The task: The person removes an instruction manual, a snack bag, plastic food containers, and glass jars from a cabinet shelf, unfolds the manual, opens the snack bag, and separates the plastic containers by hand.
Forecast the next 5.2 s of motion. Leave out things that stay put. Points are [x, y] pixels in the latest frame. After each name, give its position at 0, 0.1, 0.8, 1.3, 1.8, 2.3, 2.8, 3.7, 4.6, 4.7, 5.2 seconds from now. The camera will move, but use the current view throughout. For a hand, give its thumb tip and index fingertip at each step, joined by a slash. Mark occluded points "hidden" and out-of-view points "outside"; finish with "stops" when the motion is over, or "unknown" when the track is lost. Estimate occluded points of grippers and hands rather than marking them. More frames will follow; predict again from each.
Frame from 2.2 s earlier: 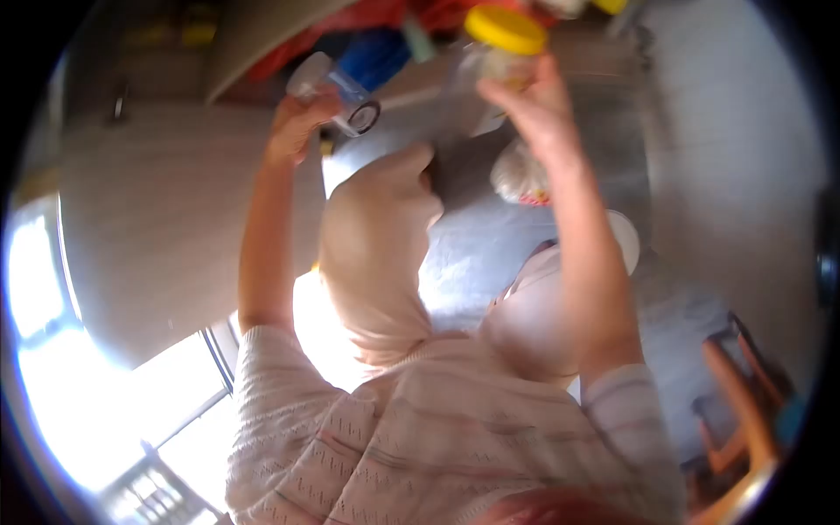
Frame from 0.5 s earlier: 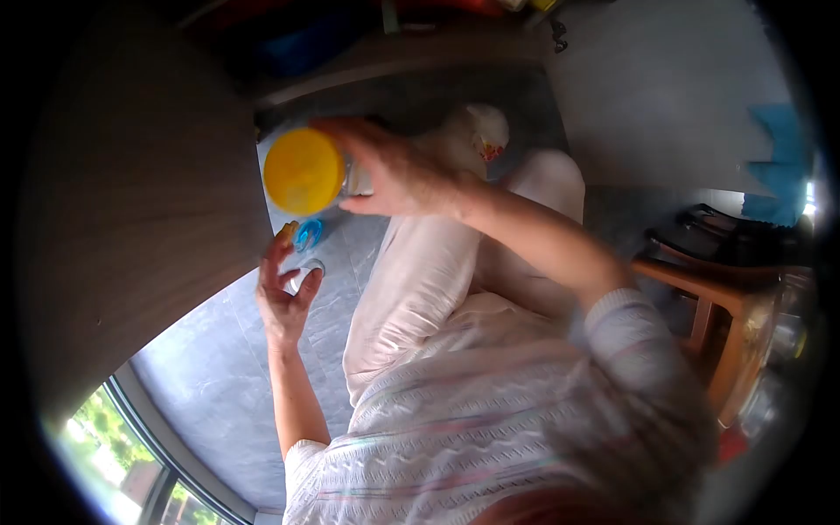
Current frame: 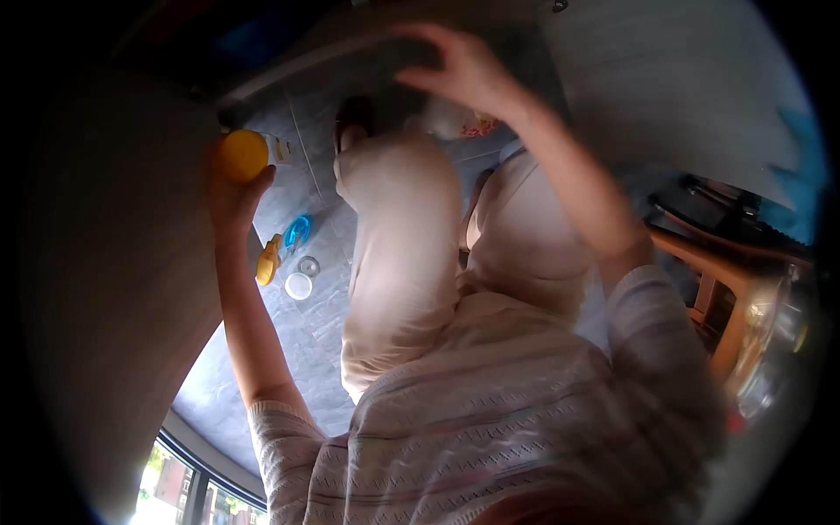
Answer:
clear jar with yellow lid: [252, 155] [265, 134] [293, 144] [285, 191] stops
translucent plastic bag with red print: [459, 118] [459, 118] [491, 92] [620, 65] [640, 229] [575, 279] [661, 113] [673, 72] [667, 80] [670, 83] [668, 36]
left hand: [272, 172]/[237, 139] [273, 158]/[249, 133] [279, 187]/[245, 155] [275, 170]/[245, 145] [636, 97]/[655, 55] [589, 106]/[597, 77] [631, 88]/[645, 73] [578, 26]/[588, 19] [587, 44]/[594, 39] [595, 47]/[601, 45] [568, 23]/[595, 12]
right hand: [406, 88]/[401, 37] [462, 65]/[458, 34] [502, 94]/[500, 86] [629, 71]/[619, 58] [646, 251]/[645, 237] [590, 282]/[593, 279] [653, 140]/[653, 128] [613, 40]/[606, 30] [604, 40]/[597, 46] [607, 37]/[601, 43] [602, 44]/[599, 42]

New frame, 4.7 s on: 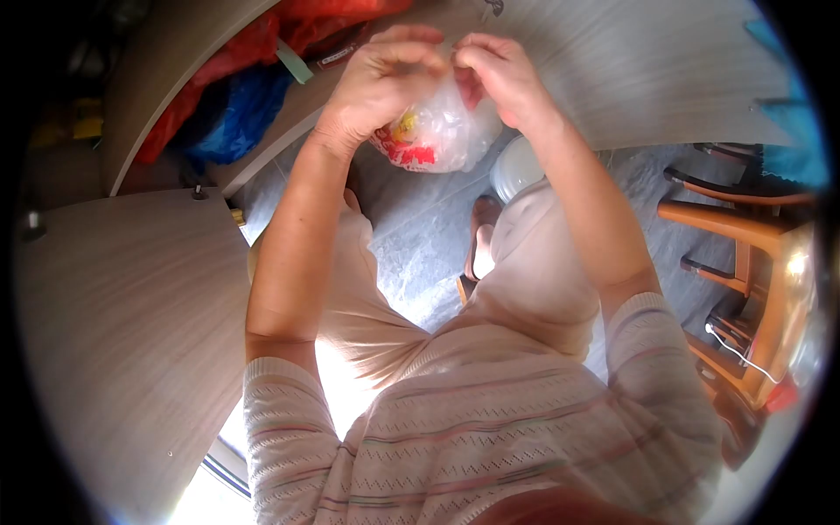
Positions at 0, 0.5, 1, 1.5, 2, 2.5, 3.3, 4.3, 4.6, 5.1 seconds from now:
translucent plastic bag with red print: [440, 127] [440, 73] [427, 114] [418, 95] [432, 114] [418, 148] [408, 145] [402, 149] [399, 152] [411, 148]
left hand: [431, 86]/[438, 78] [407, 71]/[426, 42] [406, 72]/[395, 66] [358, 82]/[371, 77] [379, 136]/[390, 134] [383, 170]/[388, 171] [400, 149]/[394, 138] [450, 156]/[448, 148] [445, 169]/[440, 153] [420, 199]/[417, 195]
right hand: [458, 55]/[455, 65] [465, 59]/[459, 61] [451, 72]/[441, 42] [476, 57]/[470, 54] [461, 67]/[464, 72] [452, 122]/[451, 120] [449, 162]/[445, 162] [440, 153]/[445, 154] [412, 153]/[412, 153] [434, 169]/[427, 164]

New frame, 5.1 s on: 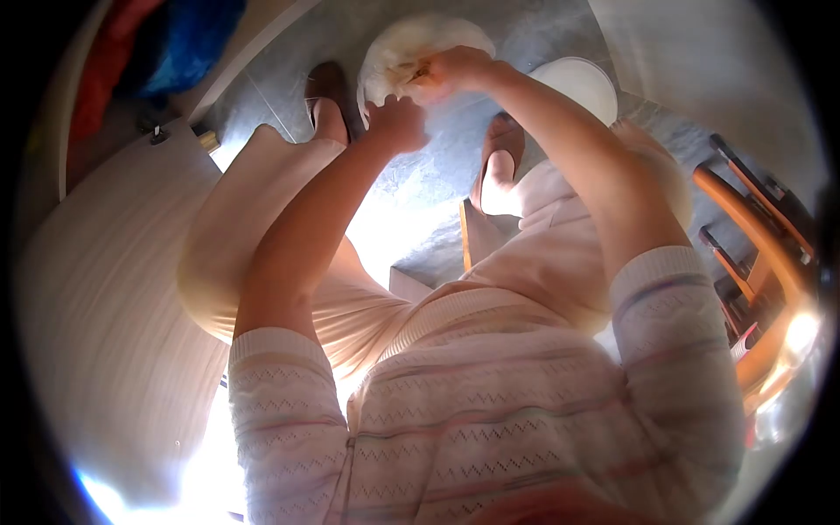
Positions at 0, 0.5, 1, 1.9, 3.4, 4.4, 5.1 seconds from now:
translucent plastic bag with red print: [413, 59] [416, 58] [399, 32] [394, 43] stops
orange snack packet with dark print: hidden [413, 66] [437, 63] [385, 40] [385, 40] hidden hidden
left hand: [421, 126]/[418, 118] [392, 111]/[395, 103] [407, 95]/[409, 92] [501, 33]/[504, 25] [479, 50]/[476, 37] [488, 188]/[486, 163] [473, 148]/[469, 142]
right hand: [444, 86]/[435, 77] [429, 82]/[414, 62] [414, 64]/[416, 59] unknown

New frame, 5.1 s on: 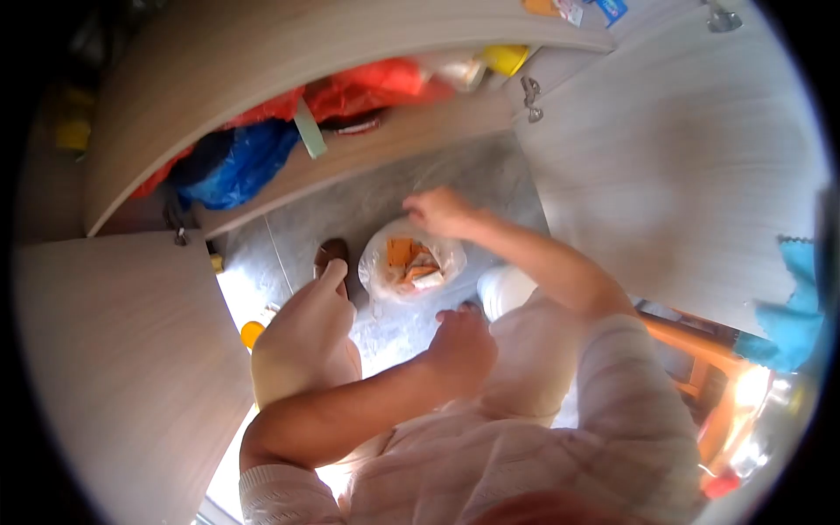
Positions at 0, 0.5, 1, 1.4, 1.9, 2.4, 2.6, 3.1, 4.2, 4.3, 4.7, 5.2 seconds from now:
translucent plastic bag with red print: [412, 260] [412, 260] [412, 260] [412, 260] [412, 260] [409, 264] [412, 262] [411, 265] [407, 264] [410, 254] [480, 183] [510, 201]
orange and white snack packet: [551, 8] [542, 10] [460, 161] [413, 251] [415, 253] [417, 257] [417, 257] [417, 257] hidden hidden hidden hidden
left hand: [472, 355]/[468, 350] [481, 355]/[480, 344] [484, 361]/[480, 346] [477, 366]/[475, 351] [472, 360]/[469, 346] [462, 368]/[463, 349] [462, 366]/[463, 347] [464, 372]/[464, 354] [464, 373]/[470, 351] [460, 382]/[470, 357] [468, 374]/[470, 360] [475, 366]/[481, 337]
right hand: [421, 211]/[419, 203] outside [483, 101]/[474, 83] [413, 290]/[409, 292] [413, 262]/[407, 259] [435, 244]/[432, 228] [449, 241]/[451, 227] [443, 263]/[445, 242] [403, 258]/[406, 245] [450, 219]/[444, 213] [504, 211]/[502, 199] [567, 52]/[568, 66]

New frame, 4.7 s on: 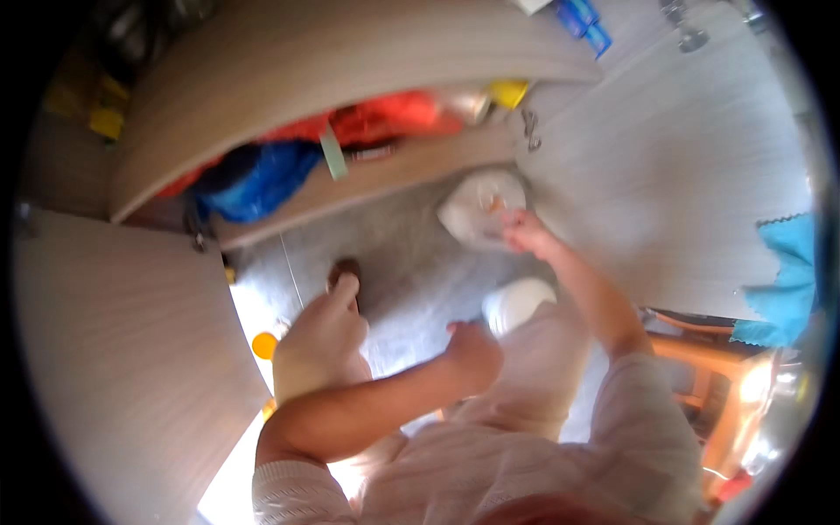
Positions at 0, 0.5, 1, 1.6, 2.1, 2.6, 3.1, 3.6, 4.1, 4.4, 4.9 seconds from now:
translucent plastic bag with red print: [483, 209] [500, 241] stops
white instruction manual: [532, 5] [532, 5] outside [571, 88] [551, 200] [519, 173] [557, 195] [540, 187] [525, 184] [527, 189] [514, 205]
left hand: [477, 372]/[478, 360] [482, 366]/[487, 340] [478, 341]/[478, 326] [485, 272]/[483, 254] [529, 260]/[506, 185] [482, 173]/[479, 159] [542, 248]/[529, 223] [492, 188]/[505, 197] [457, 167]/[481, 167] [452, 161]/[481, 158] [443, 150]/[464, 147]
right hand: [505, 233]/[502, 223] [556, 92]/[557, 104] outside [578, 93]/[553, 89] [536, 205]/[522, 190] [535, 218]/[525, 201] [529, 209]/[518, 204] [563, 206]/[524, 220] [549, 212]/[532, 218] [555, 219]/[540, 221] [530, 260]/[517, 244]

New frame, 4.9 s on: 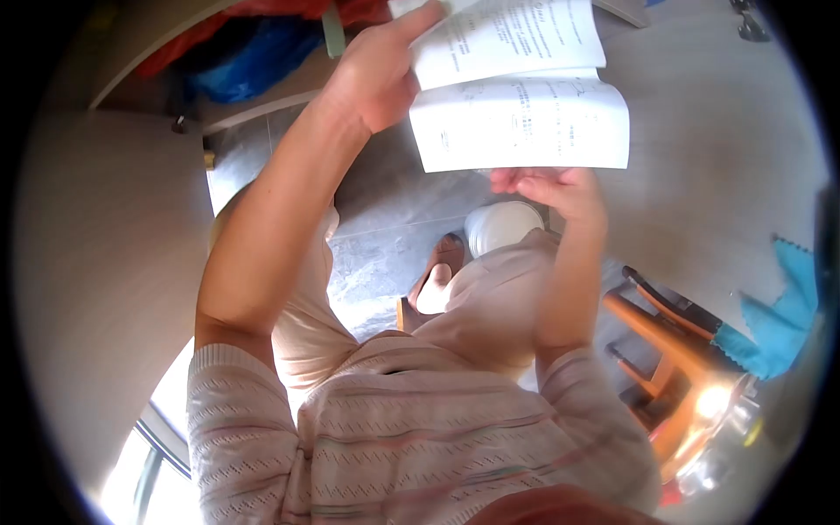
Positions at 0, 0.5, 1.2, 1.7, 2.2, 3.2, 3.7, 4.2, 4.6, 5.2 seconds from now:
white instruction manual: [516, 81] [483, 137] [499, 102] [519, 80] [510, 82] [588, 139] [564, 251] [546, 241] stops
left hand: [439, 13]/[470, 22] [473, 38]/[476, 60] [447, 8]/[478, 20] [470, 40]/[469, 57] [459, 44]/[452, 63] [479, 57]/[471, 28] [513, 123]/[524, 97] [513, 144]/[518, 124] [518, 126]/[523, 109] [492, 69]/[498, 60]
right hand: [525, 168]/[514, 144] [581, 136]/[555, 114] [543, 118]/[535, 101] [537, 118]/[509, 103] [594, 116]/[550, 86] [605, 134]/[605, 121] [561, 272]/[554, 265] [565, 240]/[564, 237] outside unknown

